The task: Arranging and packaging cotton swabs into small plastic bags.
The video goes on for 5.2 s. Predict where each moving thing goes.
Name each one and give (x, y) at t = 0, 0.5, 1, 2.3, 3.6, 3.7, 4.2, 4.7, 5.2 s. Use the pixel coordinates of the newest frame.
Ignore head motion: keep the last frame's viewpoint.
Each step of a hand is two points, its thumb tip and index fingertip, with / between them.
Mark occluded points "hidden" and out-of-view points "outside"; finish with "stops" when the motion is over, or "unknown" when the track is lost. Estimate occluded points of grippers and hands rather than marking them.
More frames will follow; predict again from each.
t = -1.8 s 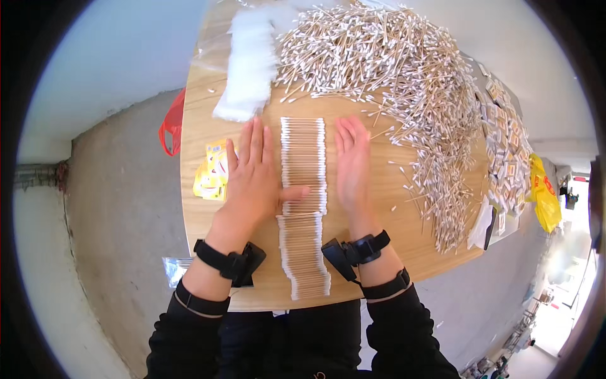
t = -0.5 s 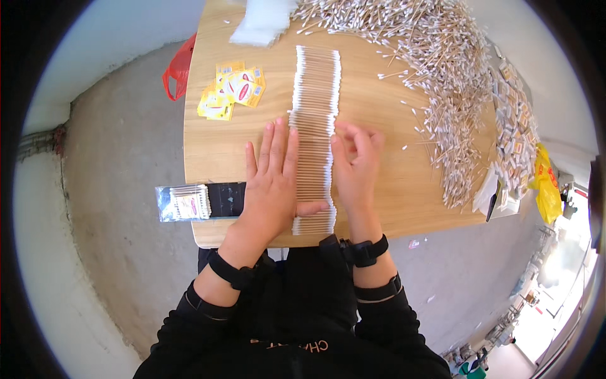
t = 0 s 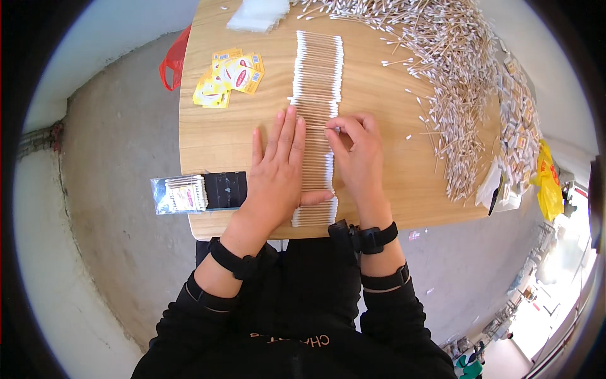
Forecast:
long row of aligned cotton swabs: (316, 106) (314, 106) (315, 104) (318, 102) (314, 114) (316, 117) (314, 123) (317, 118) (317, 118)
small batch of cotton swabs: (313, 208) (313, 208) (313, 208) (313, 208) (310, 205) (312, 203) (309, 199) stops
right hand: (329, 131)/(332, 124) (330, 133)/(332, 126) (332, 128)/(334, 123) (381, 114)/(373, 88) (357, 149)/(352, 114) (365, 149)/(354, 115) (344, 151)/(356, 127) (366, 161)/(376, 143) (371, 188)/(366, 158)

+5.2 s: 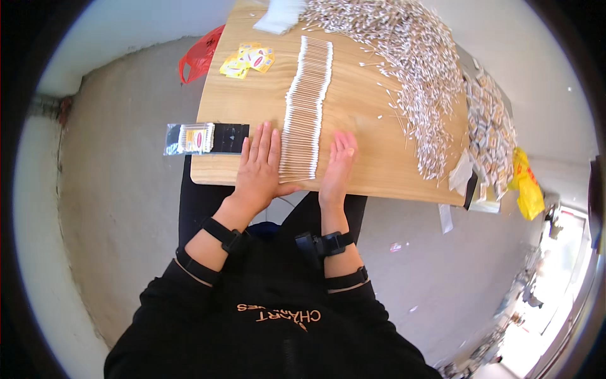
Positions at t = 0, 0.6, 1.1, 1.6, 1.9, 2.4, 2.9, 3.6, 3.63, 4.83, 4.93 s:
clear plastic swab bag with yellow label: (191, 138) (191, 138) (191, 138) (191, 138) (191, 138) (191, 138) (191, 138) (191, 138) (191, 138) (206, 139) (205, 139)
small batch of cotton swabs: (298, 165) (308, 160) (307, 161) (308, 162) (306, 162) (300, 167) (264, 165) (256, 138) (255, 137) (238, 140) (235, 140)
left hand: (297, 189)/(273, 130) (314, 198)/(303, 142) unknown
right hand: (351, 149)/(347, 132) (334, 150)/(338, 140) (319, 151)/(319, 148) (317, 154)/(317, 151) (315, 157)/(315, 156) (334, 158)/(329, 147) (269, 151)/(276, 136) (264, 113)/(266, 96) (262, 113)/(263, 97) (251, 115)/(251, 98) (248, 115)/(248, 98)

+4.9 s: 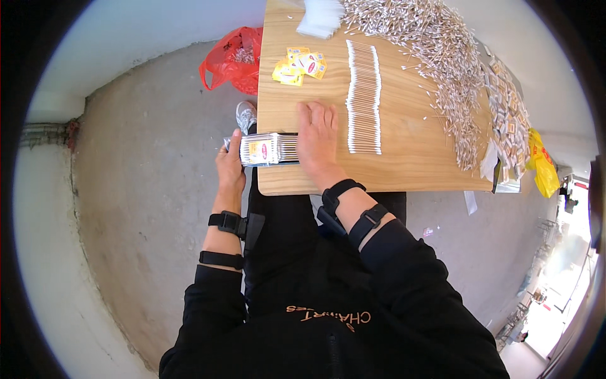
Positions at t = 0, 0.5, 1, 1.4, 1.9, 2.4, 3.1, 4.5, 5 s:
small batch of cotton swabs: (288, 147) (288, 147) (262, 148) hidden hidden hidden hidden hidden hidden
small batch of cotton swabs: (365, 136) (365, 136) (365, 136) (365, 136) (364, 139) (368, 142) (364, 144) (308, 147) (299, 146)
left hand: (237, 132)/(243, 136) (235, 132)/(240, 139) (234, 130)/(237, 138) (244, 142)/(218, 128) (376, 179)/(361, 128) (373, 181)/(360, 129) (375, 178)/(355, 129) (316, 169)/(297, 130) (277, 157)/(244, 126)
right hand: (303, 122)/(302, 104) (303, 125)/(305, 110) (273, 131)/(277, 118) (376, 144)/(378, 132) (399, 151)/(403, 141) (397, 148)/(401, 139) (377, 125)/(383, 119) (322, 129)/(330, 110) (319, 124)/(311, 102)

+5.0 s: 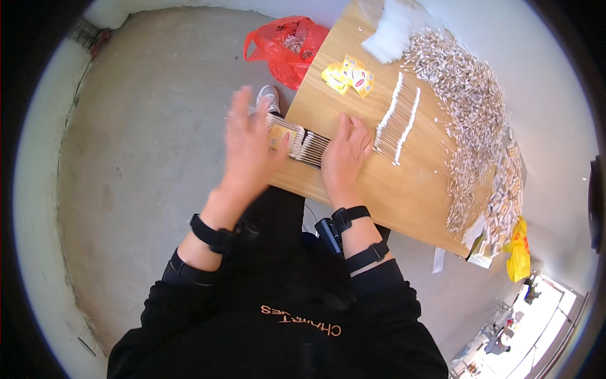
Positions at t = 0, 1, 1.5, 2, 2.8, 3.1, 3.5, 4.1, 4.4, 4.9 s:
clear plastic swab bag with yellow label: (280, 135) (271, 135) (269, 134) (270, 135) (270, 136) (273, 137) (273, 137) (272, 135) (274, 135) (266, 131)
small batch of cotton swabs: (314, 149) (298, 144) (297, 144) (304, 148) (303, 149) (300, 146) (289, 143) hidden hidden hidden
left hand: (289, 150)/(272, 108) (253, 110)/(254, 115) (247, 105)/(244, 111) (254, 109)/(255, 116) (255, 111)/(255, 117) (257, 111)/(259, 118) (256, 111)/(259, 118) (241, 107)/(253, 122) (244, 127)/(249, 130) (273, 128)/(269, 122)
right hand: (340, 137)/(343, 113) (310, 123)/(316, 101) (316, 126)/(324, 105) (330, 133)/(343, 111) (354, 151)/(364, 141) (314, 135)/(321, 121) (321, 133)/(319, 118) (303, 124)/(303, 108) (310, 126)/(307, 111) (294, 121)/(296, 107)

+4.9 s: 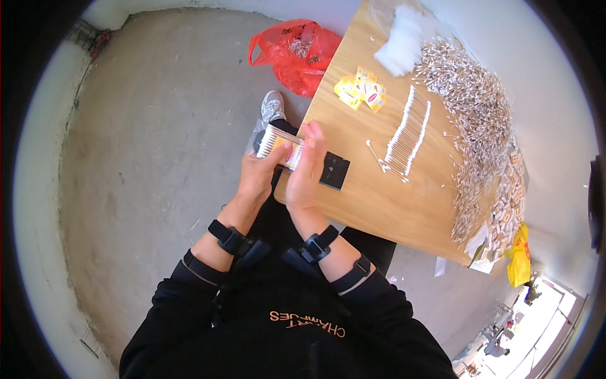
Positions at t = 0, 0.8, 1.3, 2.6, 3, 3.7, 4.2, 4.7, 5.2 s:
clear plastic swab bag with yellow label: (279, 148) (246, 169) (359, 217) (355, 199) (371, 205) (366, 219) (369, 222) (367, 235) (367, 236)
left hand: (286, 144)/(281, 136) (262, 171)/(258, 148) (370, 228)/(370, 208) (362, 199)/(363, 185) (357, 203)/(360, 186) (372, 212)/(370, 207) (369, 214)/(368, 210) (367, 223)/(368, 218) (365, 224)/(367, 221)
right hand: (308, 140)/(309, 122) (294, 165)/(296, 132) (380, 242)/(385, 224) (354, 230)/(365, 219) (392, 216)/(397, 214) (382, 220)/(385, 214) (384, 223)/(384, 219) (385, 230)/(387, 225) (381, 232)/(383, 227)

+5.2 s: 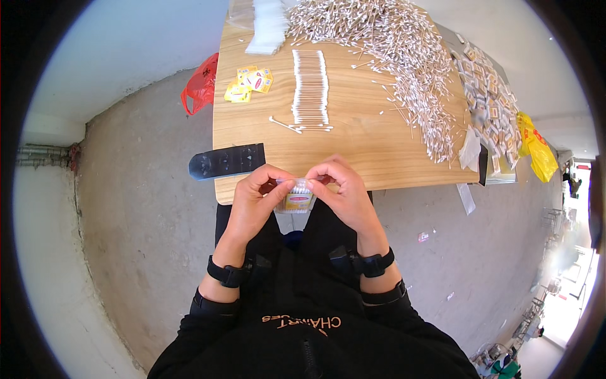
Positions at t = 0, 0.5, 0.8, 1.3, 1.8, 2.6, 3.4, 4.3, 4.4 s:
clear plastic swab bag with yellow label: (297, 196) (302, 194) (299, 184) (299, 174) (295, 172) (293, 166) (490, 115) hidden hidden
left hand: (291, 186)/(292, 183) (291, 186)/(289, 184) (283, 183)/(278, 182) (287, 177)/(286, 175) (288, 163)/(289, 169) (267, 164)/(275, 159) (294, 182)/(295, 175) (269, 181)/(271, 172) (269, 182)/(270, 173)
right hand: (307, 185)/(309, 180) (315, 185)/(315, 181) (318, 182)/(319, 177) (309, 177)/(310, 167) (304, 165)/(297, 168) (314, 154)/(296, 159) (500, 146)/(492, 139) (308, 129)/(306, 129) (303, 117)/(301, 116)

